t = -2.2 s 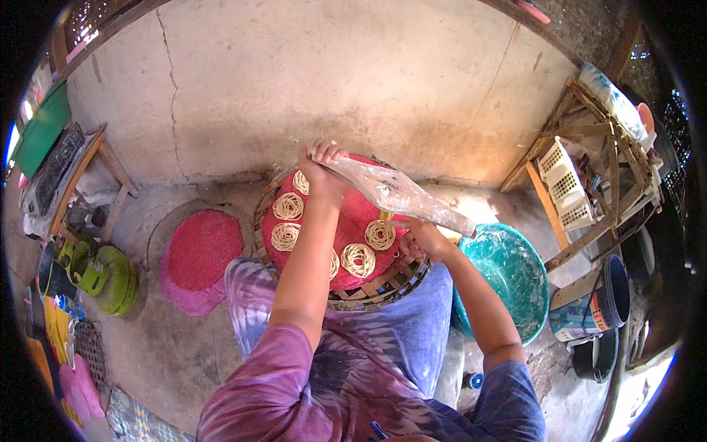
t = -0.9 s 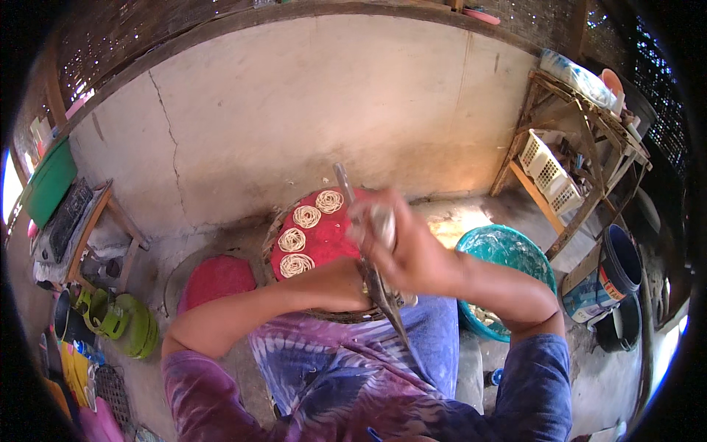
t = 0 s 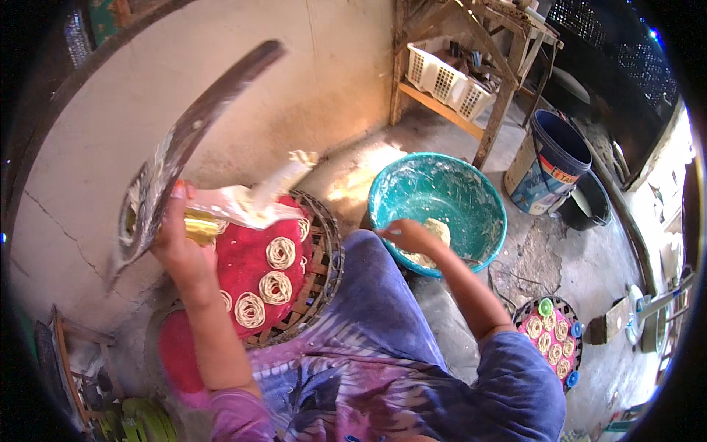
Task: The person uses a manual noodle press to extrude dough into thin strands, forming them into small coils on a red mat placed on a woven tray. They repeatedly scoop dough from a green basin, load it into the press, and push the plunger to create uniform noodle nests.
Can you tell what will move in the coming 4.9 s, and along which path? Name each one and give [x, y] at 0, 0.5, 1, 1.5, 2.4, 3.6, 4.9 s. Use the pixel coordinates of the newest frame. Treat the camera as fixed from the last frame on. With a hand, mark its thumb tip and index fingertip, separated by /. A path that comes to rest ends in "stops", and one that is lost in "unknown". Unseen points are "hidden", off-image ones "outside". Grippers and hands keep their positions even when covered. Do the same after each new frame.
wooden press base with brass cylinder: [157, 201] [219, 207] [201, 230] [224, 238] [216, 202] [134, 232] [250, 297]
floury wooden press plunger: [245, 206] [230, 196] [218, 188] [218, 203] hidden [267, 267] [249, 250]
dough spatula: [464, 261] [441, 245] [433, 242] [422, 238] [298, 193] [459, 261] [459, 261]
left hand: [174, 195]/[172, 185] [241, 201]/[226, 186] [226, 225]/[203, 209] [232, 232]/[221, 222] [226, 205]/[210, 195] [150, 238]/[149, 232] [271, 321]/[248, 270]
right hand: [377, 233]/[387, 237] [452, 250]/[455, 249] [427, 257]/[428, 260] [452, 243]/[440, 239] [373, 215]/[343, 179] [373, 255]/[352, 259] [296, 256]/[300, 292]

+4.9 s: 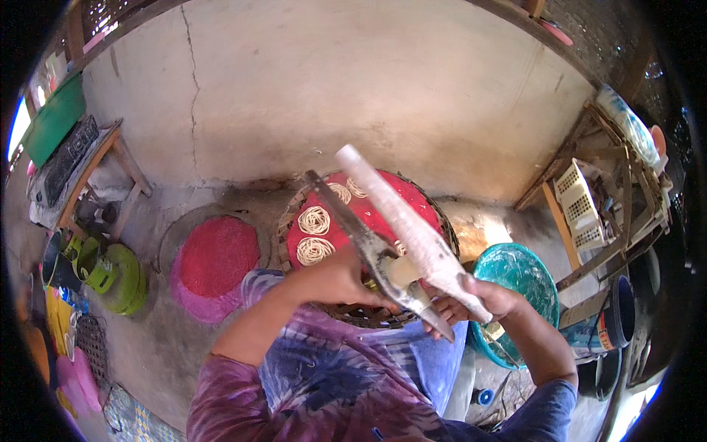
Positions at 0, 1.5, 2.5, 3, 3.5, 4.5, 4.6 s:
wooden press base with brass cylinder: [387, 274] [383, 238] [363, 198] [358, 194] [376, 207] [400, 205] [398, 203]
floury wooden press plunger: [418, 238] [391, 214] [366, 174] [361, 170] [378, 185] [405, 183] [405, 183]
left hand: [391, 306]/[401, 252] [297, 157]/[310, 160] [283, 139]/[304, 138] [279, 128]/[297, 129] [301, 143]/[299, 149] [319, 138]/[340, 141] [319, 136]/[339, 140]
right hand: [469, 273]/[421, 297] [440, 199]/[397, 233] [403, 181]/[411, 205] [402, 176]/[419, 207] [421, 180]/[382, 201] [438, 186]/[436, 209] [438, 185]/[436, 208]

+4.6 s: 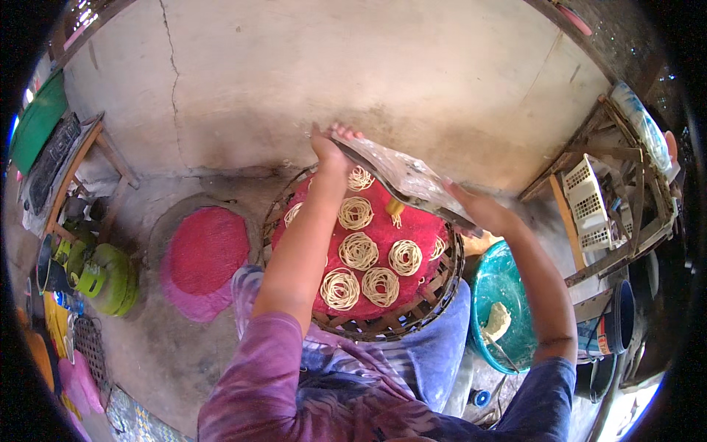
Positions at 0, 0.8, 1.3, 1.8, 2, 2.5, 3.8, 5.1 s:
wooden press base with brass cylinder: [398, 199] [406, 217] [402, 211] [424, 200] [435, 201] [428, 199] hidden [289, 369]
floury wooden press plunger: [407, 176] [416, 193] [405, 186] [437, 178] [443, 179] [436, 174] [422, 197] [306, 394]
woven tray with red mat: [365, 246] [365, 246] [365, 246] [365, 246] [365, 246] [365, 246] [365, 249] [373, 226]
left hand: [309, 121]/[331, 125] [334, 132]/[337, 142] [322, 133]/[322, 144] [340, 114]/[359, 124] [354, 120]/[371, 128] [361, 111]/[366, 120] [298, 76]/[300, 107] [205, 297]/[236, 362]
right hand: [445, 181]/[441, 204] [465, 195]/[452, 233] [430, 205]/[403, 221] [476, 185]/[468, 221] [475, 181]/[478, 220] [475, 183]/[479, 219] [446, 226]/[439, 200] [388, 264]/[369, 254]

